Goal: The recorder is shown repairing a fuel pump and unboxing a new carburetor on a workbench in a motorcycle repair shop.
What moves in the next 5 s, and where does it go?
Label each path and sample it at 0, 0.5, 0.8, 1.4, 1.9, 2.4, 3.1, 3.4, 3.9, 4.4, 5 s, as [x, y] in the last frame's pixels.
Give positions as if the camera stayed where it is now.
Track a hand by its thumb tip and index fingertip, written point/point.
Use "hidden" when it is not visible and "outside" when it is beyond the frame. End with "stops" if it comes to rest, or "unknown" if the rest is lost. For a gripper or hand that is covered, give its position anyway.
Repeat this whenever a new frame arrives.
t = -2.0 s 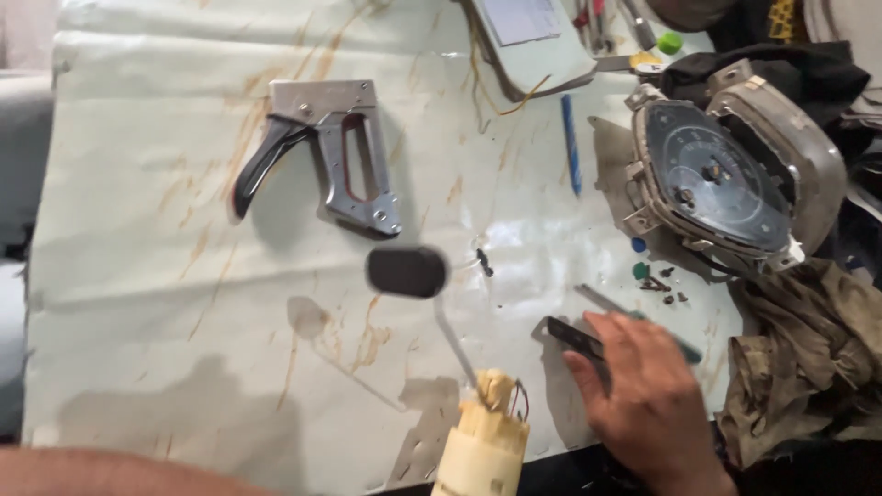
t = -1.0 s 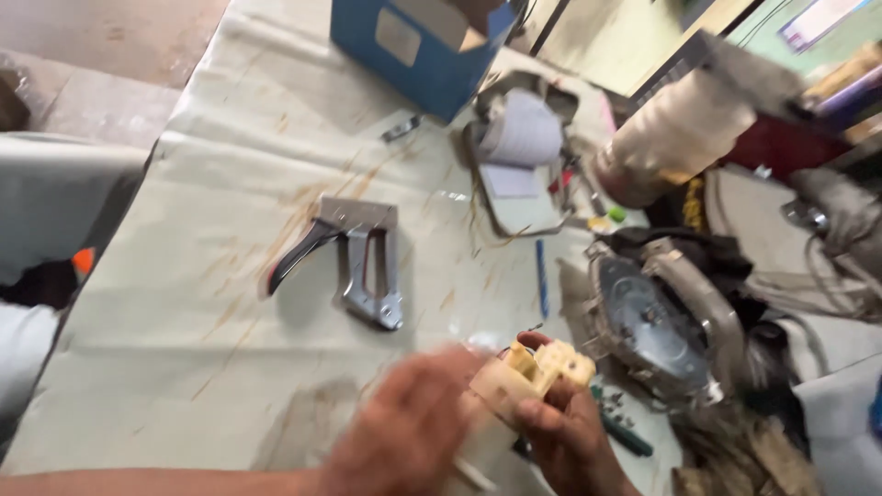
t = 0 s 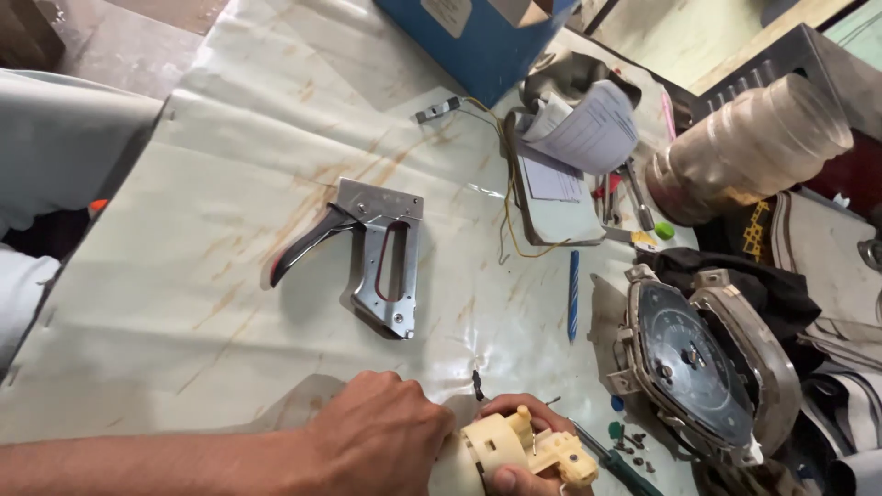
cream plastic pump housing with float arm: [524, 452] [530, 462] [530, 457] [542, 440] [562, 409] [568, 383] [564, 453] [563, 458] [563, 468] [562, 473] outside
cream plastic pump base cup with wires: [449, 471] [454, 478] [457, 473] [442, 455] [449, 442] [463, 387] [449, 407] [450, 412] [454, 412] [453, 415] [425, 454]
metal pump motor with white plastic cap: hidden hidden hidden hidden hidden [508, 376] [515, 414] [515, 422] [515, 438] [505, 440] [517, 477]
dark fuel strainer pad: hidden hidden hidden [485, 458] [502, 439] [504, 405] [506, 444] [506, 452] [509, 464] hidden hidden
left hand: [408, 475]/[409, 446] [417, 495]/[410, 457] outside/[405, 460] outside/[383, 452] [440, 495]/[396, 440] [429, 418]/[424, 361] [435, 392]/[435, 375] [436, 393]/[438, 383] [437, 393]/[442, 396] [443, 418]/[453, 390] [416, 456]/[462, 415]
right hand: [502, 470]/[488, 410] [509, 478]/[495, 418] [515, 473]/[494, 415] [536, 457]/[523, 394] [556, 421]/[579, 343] [598, 398]/[587, 351] outside/[574, 419] [617, 495]/[589, 432] [605, 459]/[625, 447] [564, 495]/[545, 426] outside/[564, 470]

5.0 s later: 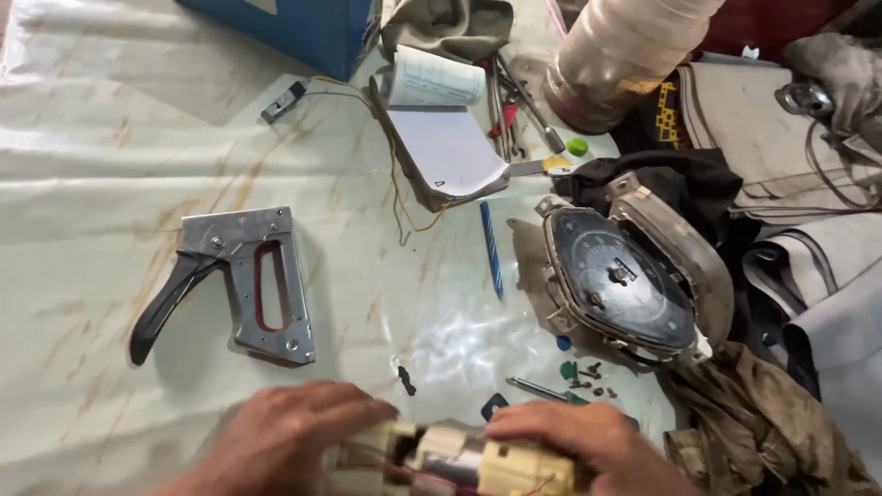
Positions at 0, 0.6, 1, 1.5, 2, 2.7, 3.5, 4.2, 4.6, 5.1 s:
cream plastic pump housing with float arm: [528, 470] [581, 432] [577, 394] [528, 389] [532, 396] [493, 454] [481, 488] [504, 486] [573, 453] [544, 437]
cream plastic pump base cup with wires: [369, 459] [352, 413] [353, 418] [359, 427] [353, 414] [347, 358] stops
metal pump motor with white plastic cap: [449, 456] [494, 428] [506, 396] [458, 383] [467, 390] [434, 459] outside outside [394, 456] [398, 433]
left hand: [350, 468]/[388, 411] [372, 458]/[363, 370] [373, 474]/[361, 374] [332, 489]/[363, 390] [313, 470]/[340, 338] [365, 467]/[360, 443] [365, 492]/[343, 495] outside/[367, 470] [389, 489]/[351, 442] [381, 447]/[349, 431]
right hand: [519, 495]/[499, 431] [582, 492]/[545, 387] [594, 405]/[549, 353] [528, 355]/[490, 360] [543, 375]/[485, 371] [523, 460]/[459, 417] outside/[436, 460] outside/[462, 453] [561, 459]/[547, 391] [588, 459]/[511, 401]

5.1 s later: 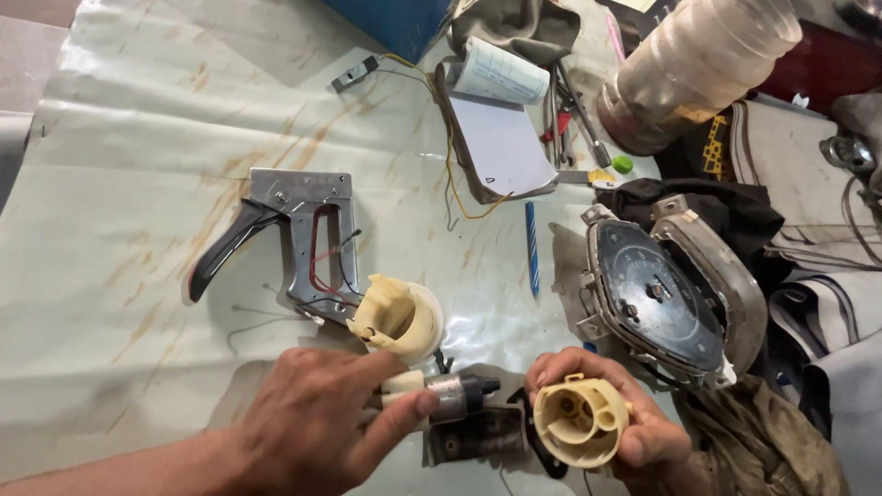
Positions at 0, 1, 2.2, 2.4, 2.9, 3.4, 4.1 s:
cream plastic pump housing with float arm: [580, 422] [589, 453] [519, 450] hidden hidden hidden hidden
metal pump motor with white plastic cap: [441, 397] [440, 413] [452, 432] [455, 445] [466, 443] [471, 435] [488, 417]
left hand: [427, 406]/[391, 389] [417, 399]/[404, 410] [447, 437]/[413, 446] [440, 481]/[428, 432] [412, 474]/[444, 413] [435, 476]/[453, 392] [416, 430]/[436, 398]
right hand: [629, 444]/[545, 387] [647, 479]/[556, 423] [497, 485]/[499, 391] [473, 467]/[477, 407] [479, 458]/[484, 405] [483, 454]/[494, 402] [522, 414]/[517, 391]

